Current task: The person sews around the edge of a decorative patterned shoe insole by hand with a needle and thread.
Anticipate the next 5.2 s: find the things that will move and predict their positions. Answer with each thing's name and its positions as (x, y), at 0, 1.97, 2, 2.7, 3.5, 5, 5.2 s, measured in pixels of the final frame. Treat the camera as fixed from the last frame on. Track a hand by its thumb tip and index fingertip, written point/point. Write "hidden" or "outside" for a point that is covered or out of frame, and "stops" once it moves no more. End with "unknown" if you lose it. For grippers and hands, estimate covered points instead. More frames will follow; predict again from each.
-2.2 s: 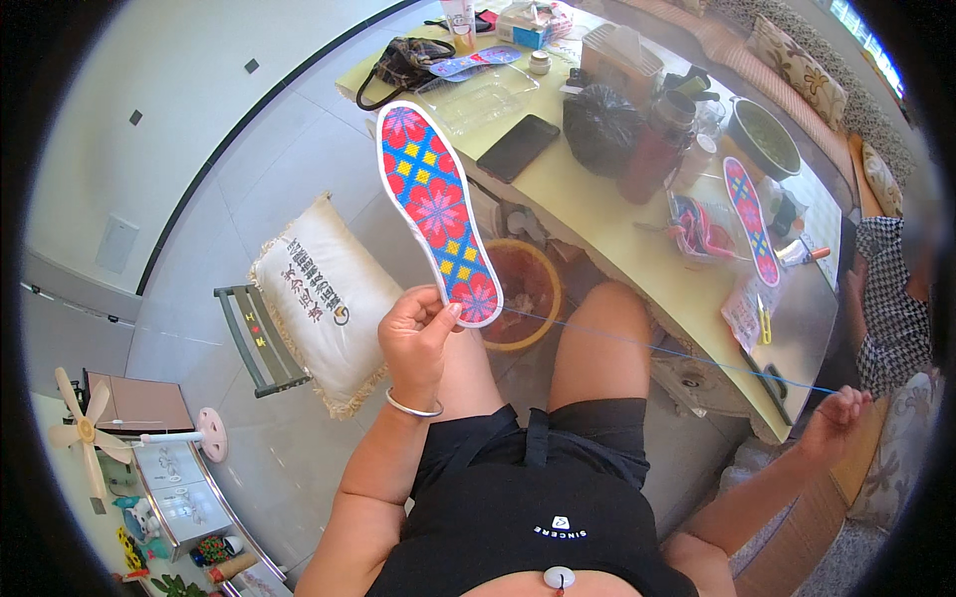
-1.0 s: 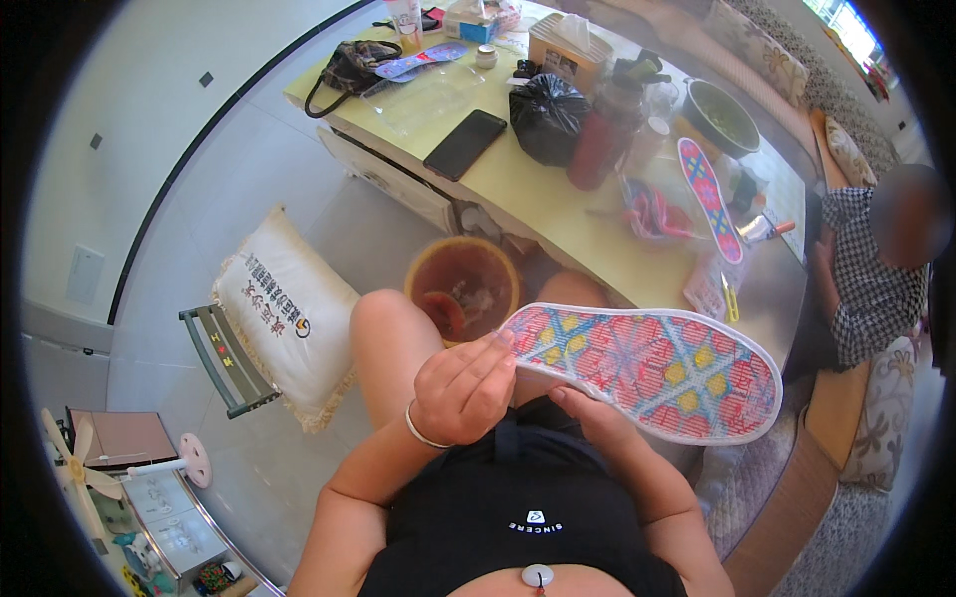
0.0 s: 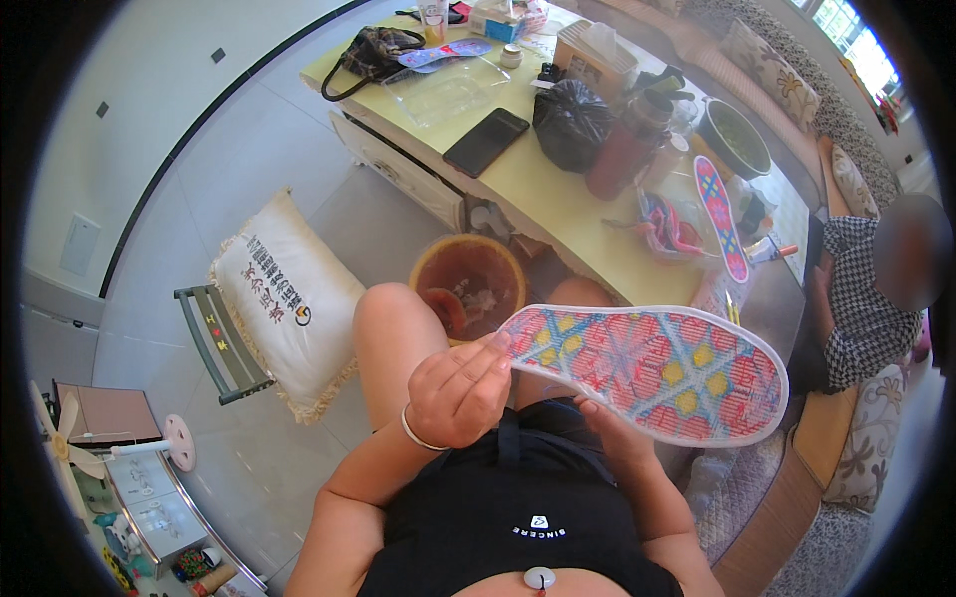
colorful embroidered shoe insole: (627, 363) (534, 247) (534, 250) (528, 262) (528, 251) (543, 252) (611, 290)
sewing needle with blue thread: hidden hidden hidden (549, 350) (535, 340) (529, 357) (526, 352)
left hand: (503, 364)/(502, 360) (515, 352)/(514, 341) (516, 352)/(516, 341) (516, 352)/(514, 346) (514, 348)/(511, 347) (516, 358)/(511, 351) (511, 355)/(509, 344)
right hand: (586, 395)/(580, 390) (636, 363)/(637, 351) (635, 360)/(637, 348) (550, 344)/(548, 347) (547, 356)/(550, 347) (536, 363)/(547, 366) (532, 361)/(535, 359)

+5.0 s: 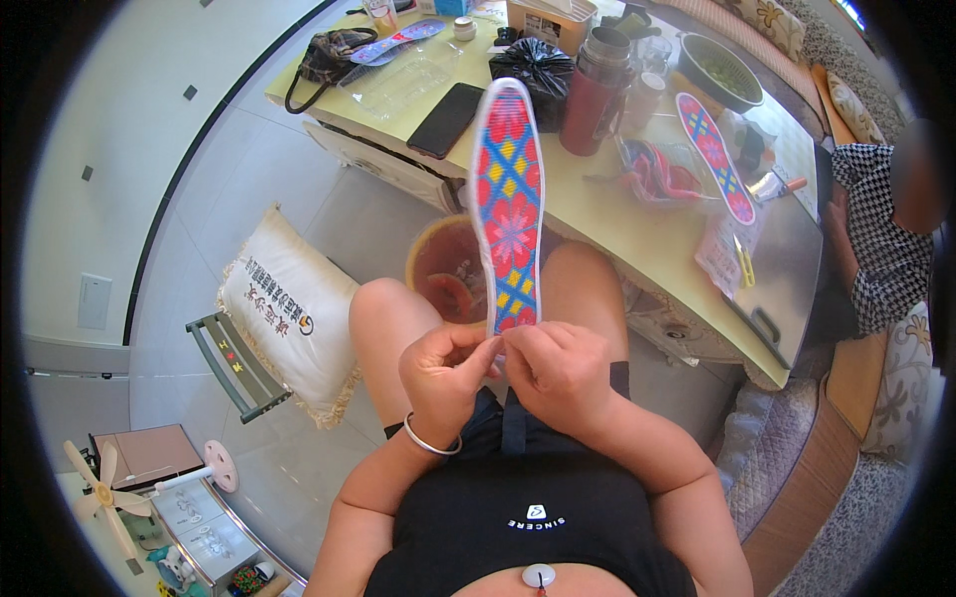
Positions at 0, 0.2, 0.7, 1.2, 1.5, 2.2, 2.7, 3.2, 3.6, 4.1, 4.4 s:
colorful embroidered shoe insole: (509, 224) (589, 254) (596, 290) (605, 299) (540, 241) (496, 238) (335, 231) (605, 336) (576, 447) stops
sewing needle with blue thread: (503, 340) (501, 335) (504, 354) (474, 320) (541, 312) (656, 295) (839, 354) (743, 370) (518, 378) (523, 415) (517, 393)
left hand: (497, 342)/(490, 334) (489, 340)/(482, 329) (487, 351)/(487, 337) (476, 345)/(470, 334) (486, 354)/(482, 343) (455, 346)/(451, 336) (356, 329)/(346, 323) (474, 398)/(471, 388) (467, 427)/(478, 409) (474, 409)/(484, 399) (475, 426)/(488, 413)
right hand: (513, 345)/(524, 349) (510, 344)/(512, 341) (508, 352)/(502, 348) (545, 322)/(541, 308) (532, 307)/(514, 301) (696, 268)/(694, 260) (857, 350)/(852, 347) (518, 377)/(504, 365) (533, 375)/(529, 371) (545, 417)/(537, 411) (533, 392)/(531, 385)

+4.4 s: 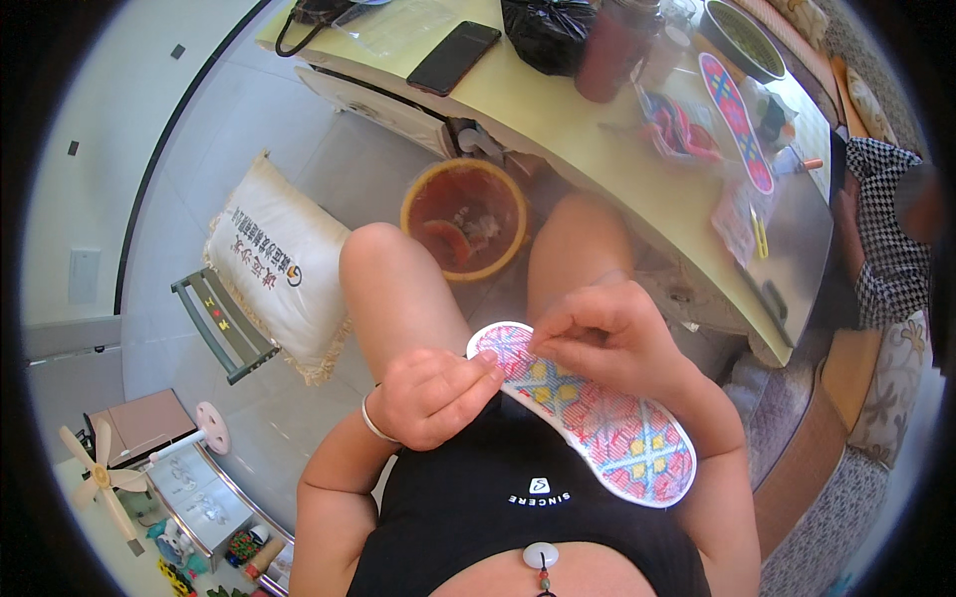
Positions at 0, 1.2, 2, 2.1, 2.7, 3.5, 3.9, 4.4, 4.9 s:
colorful embroidered shoe insole: (595, 419) (597, 432) (569, 308) (538, 242) (544, 241) (313, 258) (308, 265) (321, 258) (559, 242)
sewing needle with blue thread: (527, 352) (519, 379) hidden hidden hidden (452, 334) (440, 336) (443, 336) (458, 319)
left hand: (477, 387)/(493, 373) (491, 393)/(502, 379) (484, 359)/(480, 350) (487, 344)/(482, 342) (497, 336)/(492, 334) (415, 329)/(421, 344) (416, 340)/(421, 352) (424, 342)/(431, 349) (485, 329)/(483, 324)
right hand: (546, 351)/(544, 344) (545, 386)/(535, 380) (551, 304)/(545, 303) (564, 274)/(548, 274) (541, 304)/(522, 295) (484, 331)/(477, 329) (466, 342)/(463, 334) (471, 339)/(463, 332) (513, 308)/(504, 286)

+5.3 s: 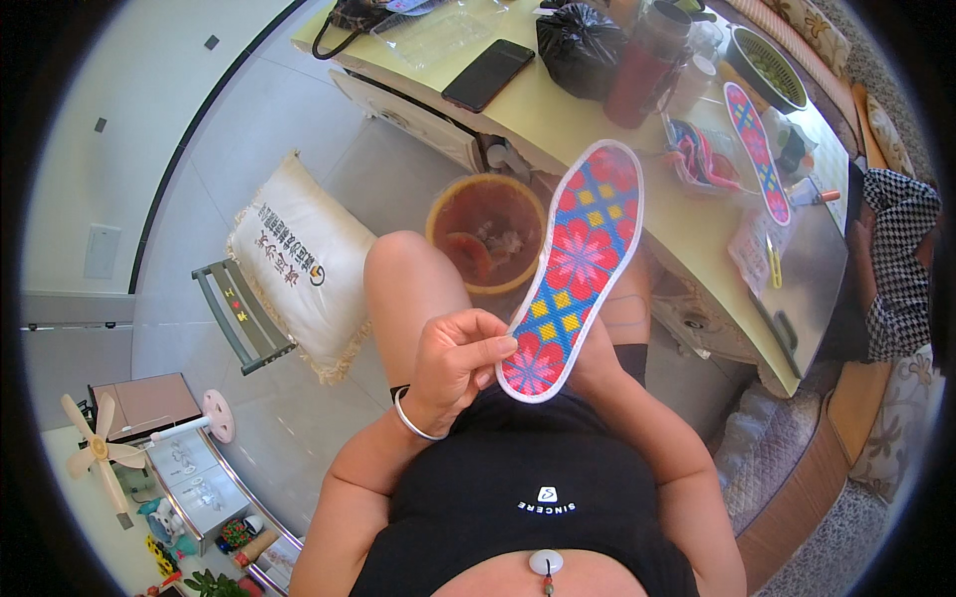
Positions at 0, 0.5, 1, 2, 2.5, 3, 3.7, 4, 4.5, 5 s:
colorful embroidered shoe insole: (578, 263) (555, 216) (273, 180) (529, 182) (523, 183) (522, 184) (542, 182) (538, 187) (606, 234) (490, 179)
sewing needle with blue thread: (493, 320) (503, 309) (873, 351) (515, 287) (508, 287) (509, 289) (500, 279) (565, 272) (647, 265) (702, 260)
left hand: (510, 342)/(507, 338) (503, 311)/(501, 310) (285, 247)/(285, 252) (490, 291)/(485, 290) (490, 290)/(484, 290) (491, 291)/(482, 293) (490, 298)/(484, 295) (479, 307)/(477, 294) (508, 330)/(507, 317) (437, 293)/(433, 280)
right hand: (541, 313)/(533, 294) (517, 327)/(510, 314) (902, 358)/(900, 365) (530, 295)/(536, 294) (523, 300)/(531, 295) (520, 305)/(531, 300) (509, 296)/(518, 274) (535, 281)/(521, 268) (538, 280)/(496, 267) (739, 249)/(740, 239)

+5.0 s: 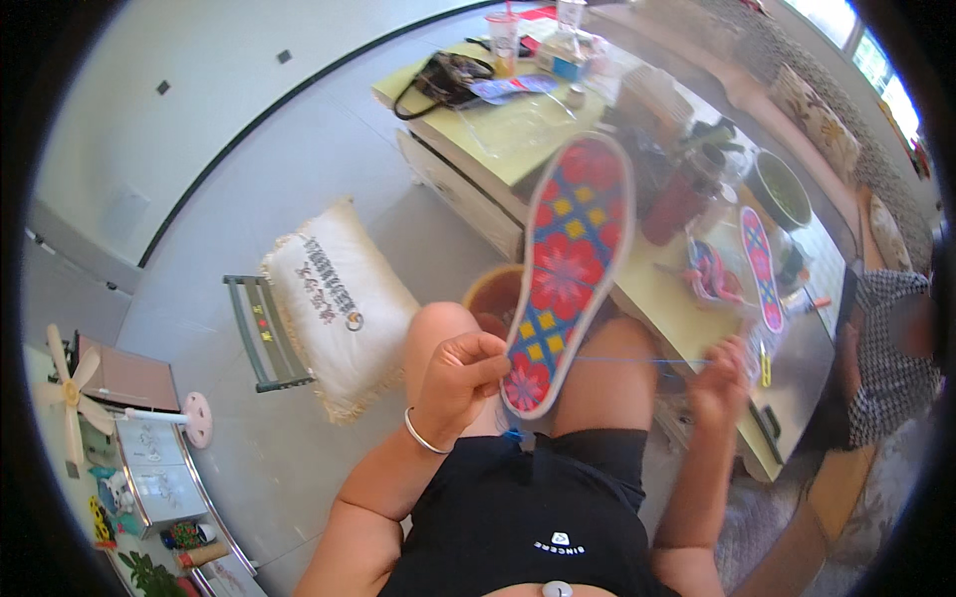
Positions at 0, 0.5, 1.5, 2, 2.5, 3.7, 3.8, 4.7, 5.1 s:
colorful embroidered shoe insole: (563, 278) (397, 251) (608, 312) (598, 321) (609, 326) (448, 298) (448, 298) (461, 304) (468, 303)
sewing needle with blue thread: (707, 361) (824, 451) hidden hidden hidden (538, 387) (538, 388) (541, 394) (543, 395)
left hand: (502, 360)/(501, 350) (390, 320)/(390, 322) (559, 382)/(557, 377) (559, 388)/(557, 382) (558, 391)/(561, 381) (489, 363)/(493, 396) (488, 362)/(493, 395) (514, 373)/(515, 400) (515, 374)/(515, 397)
right hand: (737, 353)/(739, 345) (850, 457)/(853, 455) (578, 373)/(556, 368) (574, 384)/(565, 375) (575, 386)/(569, 378) (550, 395)/(553, 395) (551, 396)/(553, 396) (555, 404)/(557, 400) (557, 406)/(557, 402)

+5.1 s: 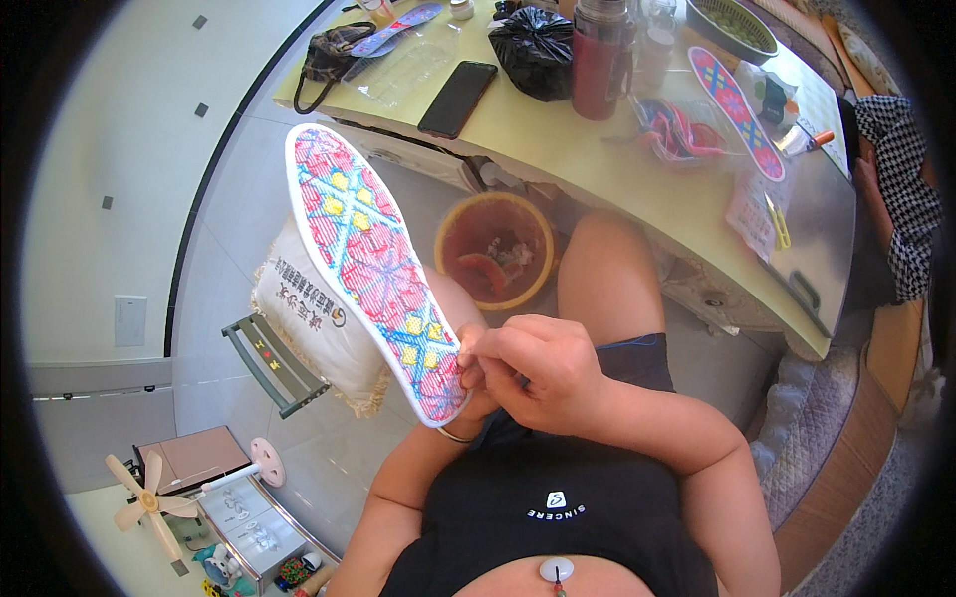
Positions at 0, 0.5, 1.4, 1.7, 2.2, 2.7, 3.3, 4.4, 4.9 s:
colorful embroidered shoe insole: (375, 275) (567, 255) (558, 250) (561, 251) (558, 247) (555, 243) (545, 244) (391, 259) (399, 257)
left hand: (455, 328)/(465, 352) (509, 346)/(514, 341) (519, 349)/(522, 337) (520, 347)/(523, 338) (521, 345)/(524, 338) (520, 348)/(523, 342) (508, 338)/(512, 335) (460, 335)/(459, 355) (460, 332)/(462, 355)
right hand: (492, 356)/(484, 354) (545, 311)/(528, 297) (554, 305)/(532, 303) (548, 301)/(529, 305) (557, 296)/(537, 297) (560, 292)/(536, 309) (538, 322)/(529, 309) (486, 352)/(501, 345) (487, 354)/(500, 346)

